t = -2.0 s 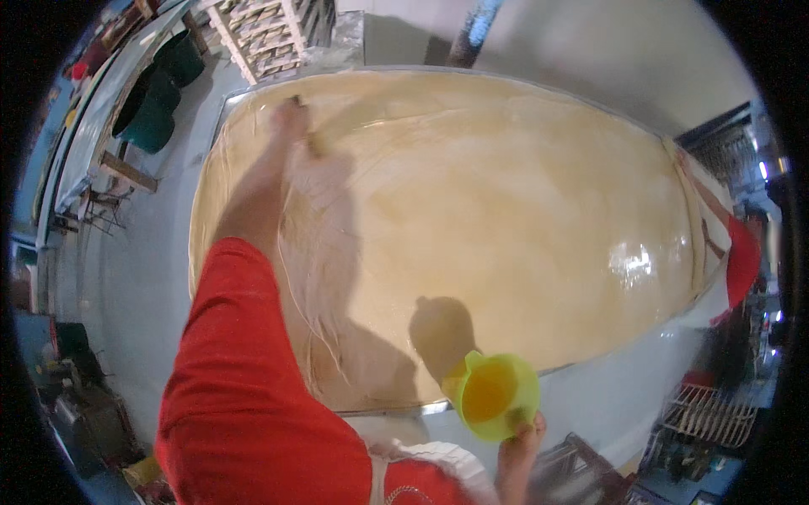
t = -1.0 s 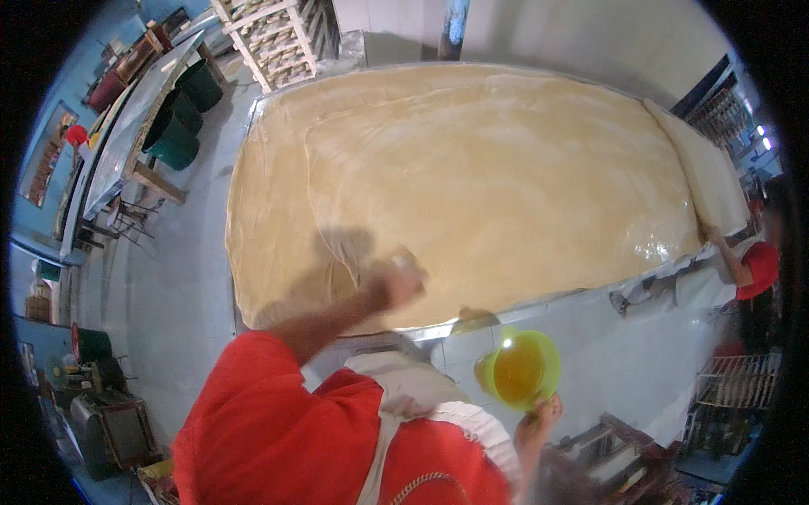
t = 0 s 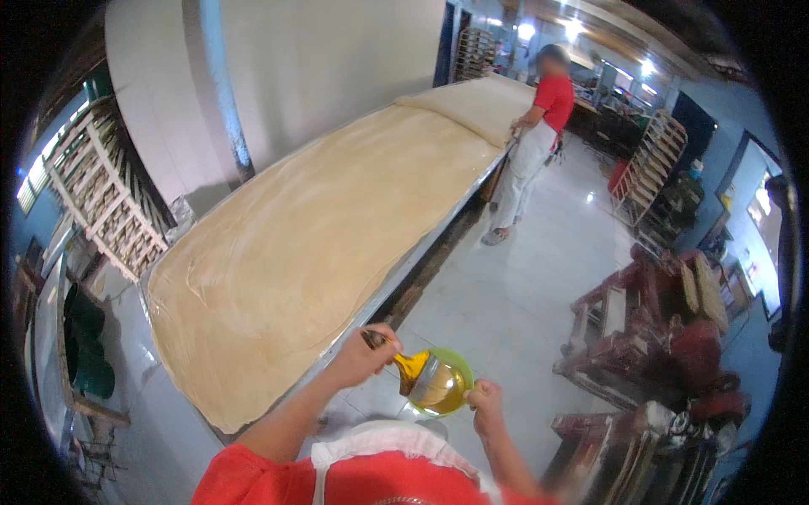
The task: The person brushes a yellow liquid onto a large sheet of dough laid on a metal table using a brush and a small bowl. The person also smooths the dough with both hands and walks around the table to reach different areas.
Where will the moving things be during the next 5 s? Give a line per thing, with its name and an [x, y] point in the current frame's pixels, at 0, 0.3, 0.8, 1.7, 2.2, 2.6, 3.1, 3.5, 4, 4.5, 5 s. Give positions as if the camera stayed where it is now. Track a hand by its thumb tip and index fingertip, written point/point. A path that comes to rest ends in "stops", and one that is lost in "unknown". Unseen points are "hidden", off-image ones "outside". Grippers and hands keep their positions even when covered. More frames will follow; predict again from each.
lime green plastic pitcher: [442, 383] [422, 409] [470, 396] [591, 293] [608, 232] [613, 200] [611, 172] [605, 155] [589, 131] [575, 114] [564, 103]
yellow-handled brush: [413, 369] [397, 397] [464, 377] [595, 264] [611, 205] [615, 179] [610, 153] [604, 140] [589, 121] [573, 105] [563, 98]
left hand: [396, 345]/[394, 351] [397, 389]/[394, 385] [467, 370]/[459, 368] [597, 261]/[593, 263] [616, 204]/[611, 207] [617, 177]/[616, 179] [611, 150]/[609, 152] [605, 138]/[603, 141] [588, 119]/[586, 120] [573, 104]/[572, 105] [561, 95]/[560, 97]
right hand: [465, 395]/[480, 402] [447, 422]/[458, 432] [492, 410]/[503, 422] [605, 305]/[611, 313] [620, 239]/[621, 241] [623, 205]/[624, 208] [620, 175]/[623, 178] [613, 158]/[615, 160] [596, 133]/[598, 134] [581, 116]/[583, 117] [569, 104]/[571, 105]

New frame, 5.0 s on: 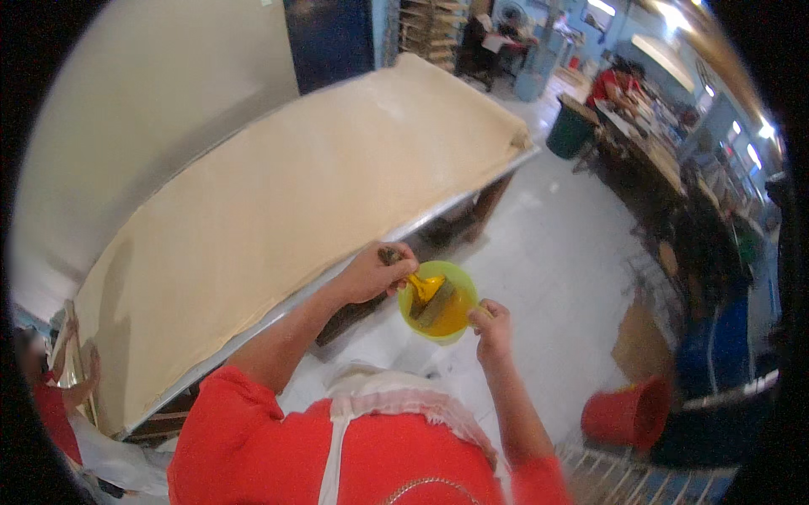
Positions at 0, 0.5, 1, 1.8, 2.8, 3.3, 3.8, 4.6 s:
lime green plastic pitcher: [439, 300] [445, 173] [519, 155] [537, 134] [501, 107] [504, 114] [520, 125] [556, 149]
yellow-handled brush: [423, 289] [315, 131] [389, 128] [443, 72] [436, 94] [311, 144] [360, 146] [408, 175]
left hand: [417, 264]/[414, 272] [309, 123]/[308, 133] [385, 122]/[383, 127] [441, 64]/[438, 67] [436, 88]/[432, 92] [311, 139]/[305, 142] [359, 148]/[356, 149] [405, 173]/[400, 176]
right hand: [471, 309]/[483, 320] [472, 178]/[480, 183] [542, 158]/[548, 162] [553, 127]/[560, 133] [515, 96]/[516, 104] [522, 106]/[525, 110] [539, 119]/[543, 123] [576, 147]/[582, 152]

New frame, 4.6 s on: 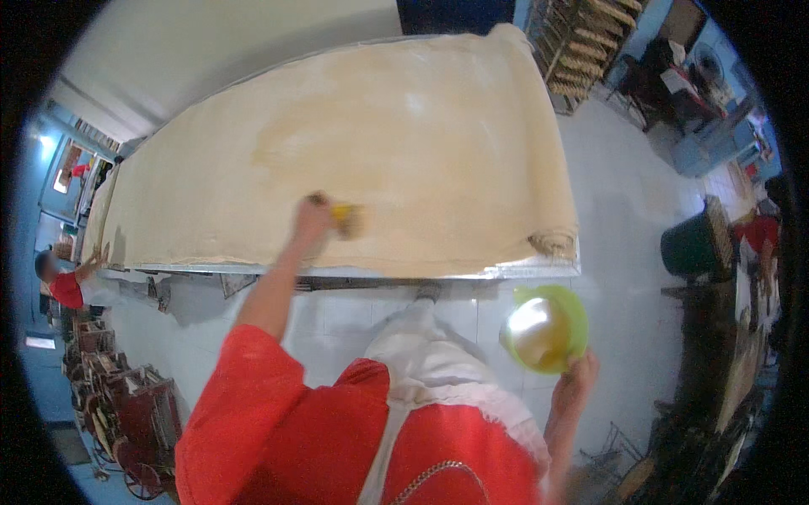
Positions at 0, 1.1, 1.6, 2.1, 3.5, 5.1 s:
lime green plastic pitcher: [545, 328] [571, 269] [580, 271] [576, 298] [215, 259] [257, 186]
yellow-handled brush: [340, 215] [485, 69] [524, 43] [535, 198] [179, 262] [315, 63]
left hand: [335, 212]/[327, 212] [485, 57]/[481, 57] [522, 41]/[521, 38] [525, 196]/[529, 192] [174, 250]/[178, 252] [298, 76]/[299, 74]
right hand: [574, 357]/[578, 368] [598, 287]/[594, 290] [606, 282]/[599, 289] [602, 328]/[597, 329] [225, 253]/[230, 258] [250, 188]/[255, 195]

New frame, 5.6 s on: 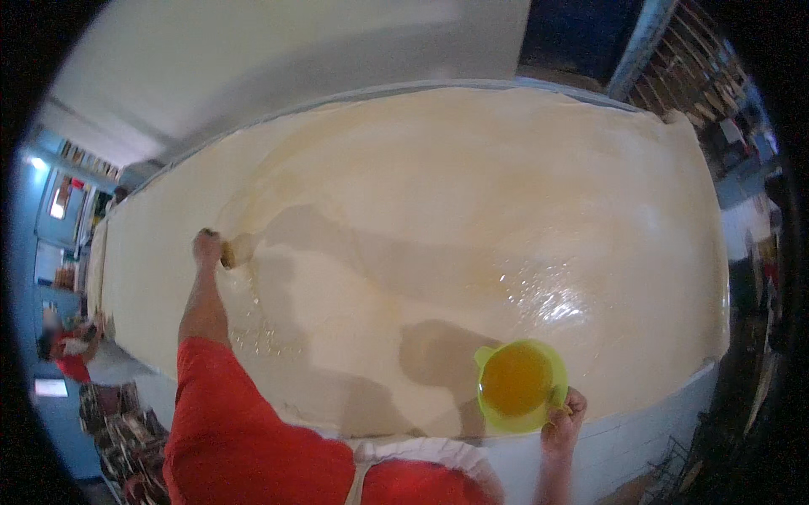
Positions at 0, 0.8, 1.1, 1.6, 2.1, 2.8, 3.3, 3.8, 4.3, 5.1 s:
lime green plastic pitcher: [521, 385] [476, 461] [491, 485] outside outside [276, 498] [199, 418] [194, 363] [213, 351] [232, 348]
yellow-handled brush: [222, 250] [221, 306] [405, 316] [245, 364] [474, 439] [199, 487] [167, 415] [141, 314] [128, 251] [197, 184]
left hand: [217, 233]/[211, 235] [219, 295]/[215, 295] [399, 322]/[397, 317] [242, 356]/[240, 360] [459, 434]/[455, 431] [174, 474]/[183, 475] [152, 401]/[160, 402] [131, 306]/[135, 309] [123, 244]/[124, 247] [197, 194]/[192, 191]
right hand: [549, 410]/[563, 414] [499, 489]/[510, 493] outside outside outside outside [210, 423]/[217, 429] [205, 379]/[211, 385] [213, 365]/[223, 378] [230, 367]/[243, 374]

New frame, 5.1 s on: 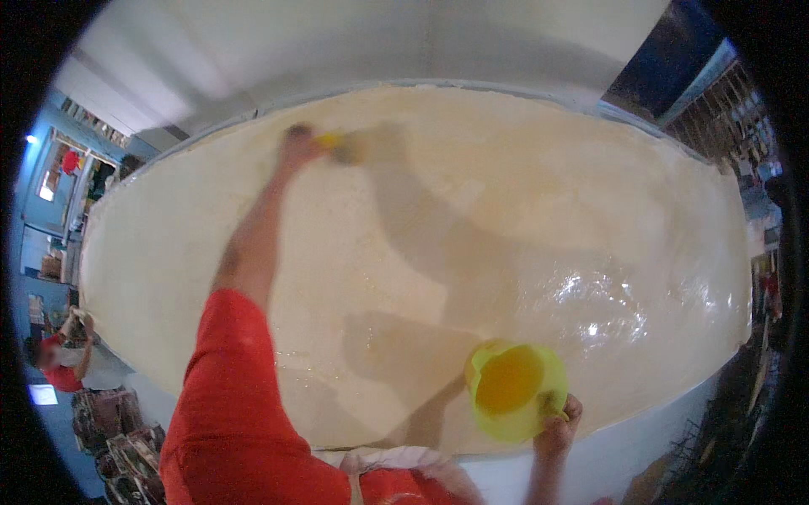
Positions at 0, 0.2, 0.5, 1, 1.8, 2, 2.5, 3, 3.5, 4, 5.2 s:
lime green plastic pitcher: [516, 389] [506, 413] [478, 441] [449, 481] outside outside outside [239, 476] [174, 404] [177, 355] [201, 370]
yellow-handled brush: [330, 143] [199, 243] [447, 232] [197, 308] [219, 379] [328, 400] [243, 421] [180, 494] [137, 402] [114, 316] [205, 185]
left hand: [330, 157]/[315, 151] [199, 219]/[192, 214] [437, 243]/[435, 236] [193, 297]/[192, 299] [216, 365]/[213, 367] [323, 403]/[317, 397] [235, 416]/[236, 415] [167, 484]/[173, 483] [123, 387]/[129, 389] [107, 311]/[110, 313] [203, 202]/[200, 191]
right hand: [549, 410]/[555, 411] [536, 435]/[543, 438] [501, 469]/[506, 468] outside/[478, 504] outside outside outside [254, 494]/[256, 486] [183, 411]/[188, 407] [184, 374]/[190, 370] [201, 392]/[210, 392]

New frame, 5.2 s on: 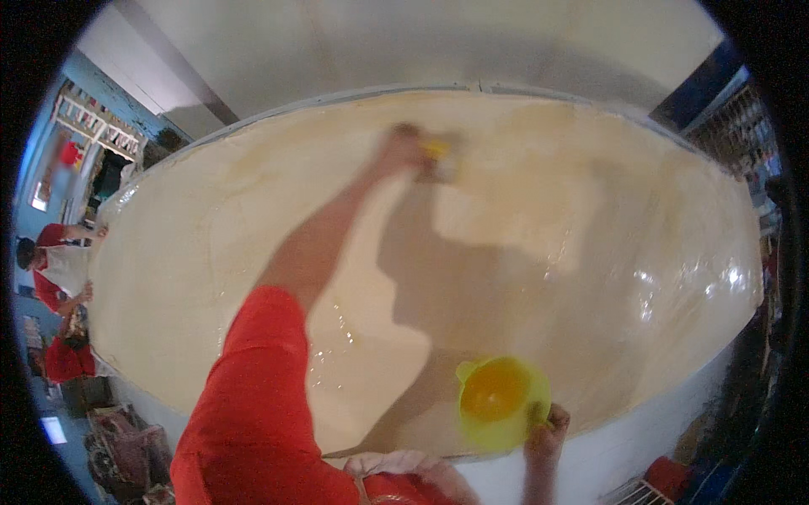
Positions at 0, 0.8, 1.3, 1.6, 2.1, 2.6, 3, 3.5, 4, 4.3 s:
lime green plastic pitcher: [502, 401] [446, 468] outside outside outside outside outside [198, 454] [180, 394] [186, 388]
yellow-handled brush: [434, 151] [465, 325] [239, 358] [505, 438] [261, 431] [312, 457] outside [175, 473] [116, 353] [112, 322]
left hand: [426, 174]/[418, 159] [446, 335]/[453, 321] [239, 354]/[233, 350] [493, 440]/[494, 429] [266, 426]/[254, 422] [301, 452]/[299, 451] outside [162, 463]/[164, 459] [107, 346]/[111, 349] [105, 318]/[107, 320]
right hand: [530, 424]/[537, 418] [470, 499]/[478, 486] outside outside outside outside outside [209, 460]/[215, 455] [191, 407]/[200, 398] [192, 409]/[201, 402]

